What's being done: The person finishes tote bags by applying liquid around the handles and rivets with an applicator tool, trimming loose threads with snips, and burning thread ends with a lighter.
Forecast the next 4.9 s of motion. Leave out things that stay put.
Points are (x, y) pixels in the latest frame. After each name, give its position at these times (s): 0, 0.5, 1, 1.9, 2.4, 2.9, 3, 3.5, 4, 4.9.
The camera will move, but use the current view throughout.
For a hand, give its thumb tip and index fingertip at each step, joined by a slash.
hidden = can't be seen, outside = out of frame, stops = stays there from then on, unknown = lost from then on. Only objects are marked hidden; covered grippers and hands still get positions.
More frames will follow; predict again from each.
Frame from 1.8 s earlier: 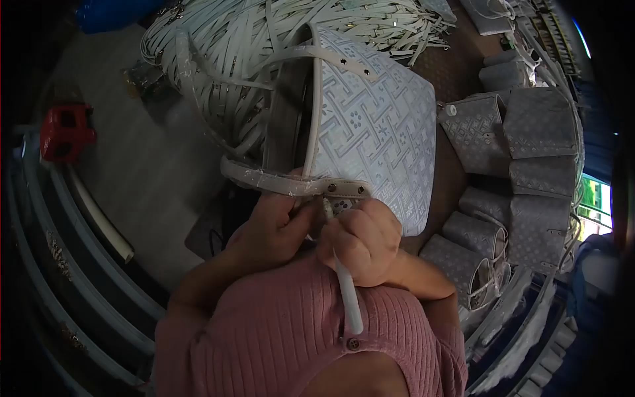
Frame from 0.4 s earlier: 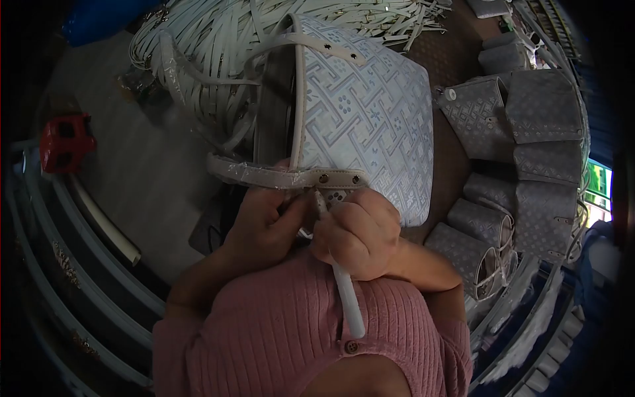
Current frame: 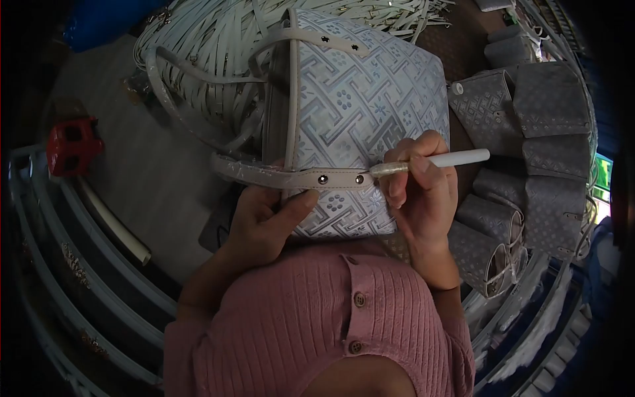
patterned tote bag with cream base: (357, 124) (369, 114) (378, 114) (388, 107) (407, 96) (402, 99) (401, 98) (393, 90) (310, 84) (277, 53)
white applicator pen: (432, 162) (445, 205) (476, 159) (482, 165) hidden hidden hidden hidden hidden (293, 55)
left hand: (311, 199)/(318, 173) (304, 200)/(309, 160) (299, 191)/(304, 152) (319, 191)/(323, 144) (290, 196)/(299, 172) (285, 204)/(294, 180) (284, 204)/(293, 180) (273, 192)/(283, 166) (229, 150)/(237, 168) (235, 78)/(239, 75)
right hand: (424, 159)/(411, 157) (432, 178)/(431, 156) (457, 148)/(442, 144) (467, 155)/(451, 139) (471, 133)/(458, 117) (455, 128)/(442, 116) (455, 134)/(441, 121) (442, 125)/(429, 116) unknown

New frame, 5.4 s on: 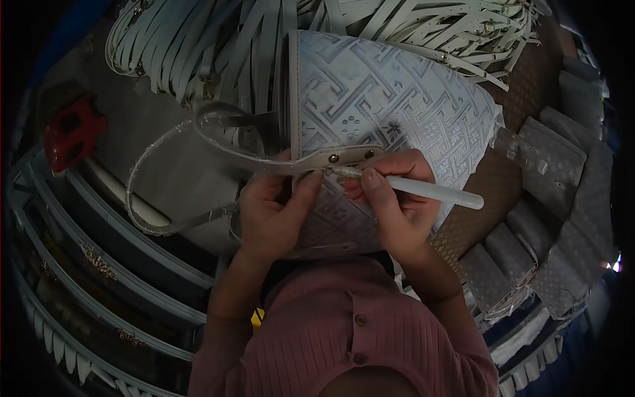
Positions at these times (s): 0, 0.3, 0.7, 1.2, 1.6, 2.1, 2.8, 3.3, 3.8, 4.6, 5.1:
patterned tote bag with cream base: (377, 134) (380, 130) (376, 132) (374, 136) (374, 136) (372, 131) (368, 125) (371, 135) (366, 130) (365, 129) (378, 135)
white applicator pen: (409, 186) (393, 227) (415, 184) (423, 193) (410, 192) (404, 180) (413, 153) (378, 226) (410, 158) (411, 171) (410, 192)
left hand: (314, 179)/(308, 151) (317, 180)/(312, 152) (317, 180)/(312, 152) (115, 223)/(125, 229) (134, 244)/(149, 246) (308, 164)/(307, 141) (315, 161)/(314, 147) (319, 168)/(318, 149) (316, 166)/(314, 145) (317, 167)/(317, 148) (316, 168)/(313, 144)
right hand: (371, 175)/(374, 170) (348, 190)/(362, 180) (373, 172)/(375, 170) (377, 178)/(391, 174) (358, 173)/(371, 167) (362, 164)/(369, 159) (368, 147)/(371, 147) (340, 174)/(347, 178) (361, 154)/(365, 154) (370, 155)/(374, 157) (357, 174)/(361, 171)

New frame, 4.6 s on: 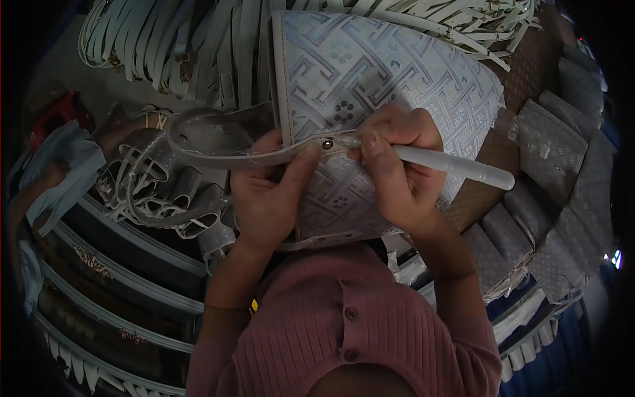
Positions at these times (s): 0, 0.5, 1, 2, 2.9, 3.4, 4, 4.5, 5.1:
patterned tote bag with cream base: (369, 107) (385, 114) (500, 265) (486, 321) (491, 336) (509, 355) (509, 365) (521, 360) (527, 348)
white applicator pen: (425, 158) (423, 182) (560, 237) (515, 265) (513, 270) (520, 294) (517, 330) (518, 314) (518, 316)
left hand: (313, 151)/(311, 129) (311, 153)/(306, 125) (370, 354)/(387, 338) (430, 390)/(448, 385) outside outside outside/(504, 381) outside outside
right hand: (376, 137)/(381, 140) (361, 161)/(367, 158) (572, 209)/(565, 189) (528, 247)/(523, 243) (527, 253)/(522, 251) (529, 289)/(526, 289) (517, 333)/(529, 322) (520, 316)/(538, 298) (517, 336)/(527, 320)

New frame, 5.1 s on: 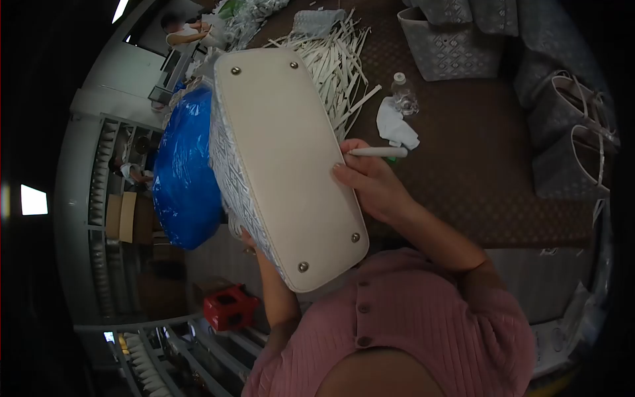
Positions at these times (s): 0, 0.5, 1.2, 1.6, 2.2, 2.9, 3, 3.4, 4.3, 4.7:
patterned tote bag with cream base: (285, 167) (281, 171) (277, 175) (286, 177) (277, 190) (294, 195) (309, 194) (323, 169) (299, 167) (302, 162)
white applicator pen: (372, 152) (376, 153) (378, 158) (376, 140) (343, 120) (350, 150) (362, 177) (368, 162) (417, 165) (417, 165)
black thread snips: hidden hidden hidden hidden hidden (389, 144) (389, 144) (380, 157) (369, 171) (351, 183)
left hand: (228, 248)/(234, 213) (239, 270)/(244, 242) (247, 285)/(250, 262) (224, 244)/(227, 222) (201, 212)/(203, 191) (275, 216)/(281, 201) (283, 223)/(289, 209) (276, 224)/(281, 211) (265, 208)/(272, 199) (278, 208)/(280, 203)
right hand: (340, 161)/(330, 152) (341, 166)/(330, 159) (341, 174)/(324, 177) (327, 158)/(332, 135) (281, 137)/(304, 79) (329, 155)/(336, 136) (341, 177)/(348, 157) (351, 152)/(358, 147) (369, 177)/(373, 176) (334, 190)/(343, 191)

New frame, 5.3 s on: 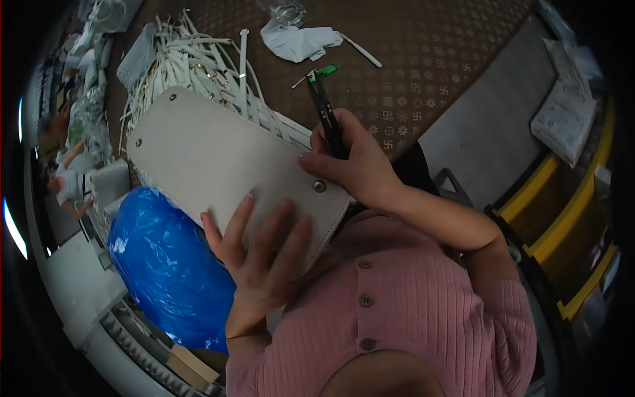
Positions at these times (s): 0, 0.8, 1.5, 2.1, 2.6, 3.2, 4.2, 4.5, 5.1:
patterned tote bag with cream base: (238, 179) (247, 195) (248, 191) (250, 188) stops
black thread snips: (326, 114) (363, 233) (361, 238) (363, 234) (364, 234) (364, 234) (362, 232) stops
left hand: (329, 263)/(310, 233) (319, 255)/(309, 239) unknown
right hand: (309, 156)/(325, 140) (373, 250)/(376, 225) (366, 251)/(368, 228) (367, 249)/(370, 225) stops

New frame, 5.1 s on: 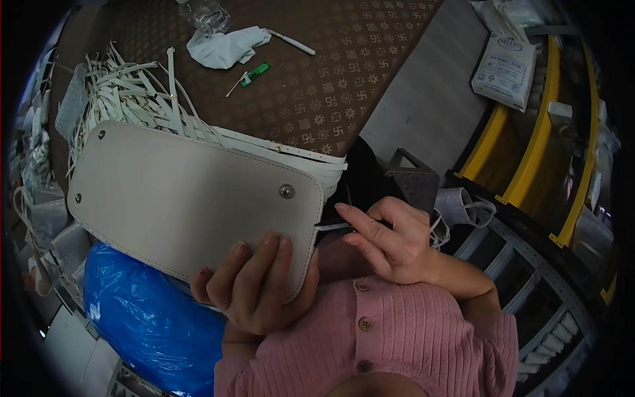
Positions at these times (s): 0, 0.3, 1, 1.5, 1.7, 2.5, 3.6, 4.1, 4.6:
patterned tote bag with cream base: (196, 205) (199, 205) (148, 234) (134, 258) (135, 262) (158, 251) (161, 243) (160, 241) (156, 244)
white applicator pen: (293, 42) (293, 42) (284, 36) (298, 55) (290, 50) (346, 241) (332, 225) (337, 299) (321, 238)
black thread snips: (335, 226) (334, 225) (260, 78) stops
left hand: (303, 265)/(286, 246) (298, 263)/(284, 245) (282, 286)/(257, 282) (279, 290)/(244, 294) (279, 290)/(243, 293) (275, 280)/(249, 273) (275, 284)/(254, 280) (272, 287)/(255, 282) (267, 288)/(249, 284)
right hand: (348, 239)/(346, 209) (350, 237)/(348, 208) (282, 68)/(286, 53) (293, 52)/(286, 43) (278, 61)/(263, 43) (302, 259)/(295, 251) (291, 253)/(295, 249) (282, 277)/(285, 273) (282, 262)/(286, 261)

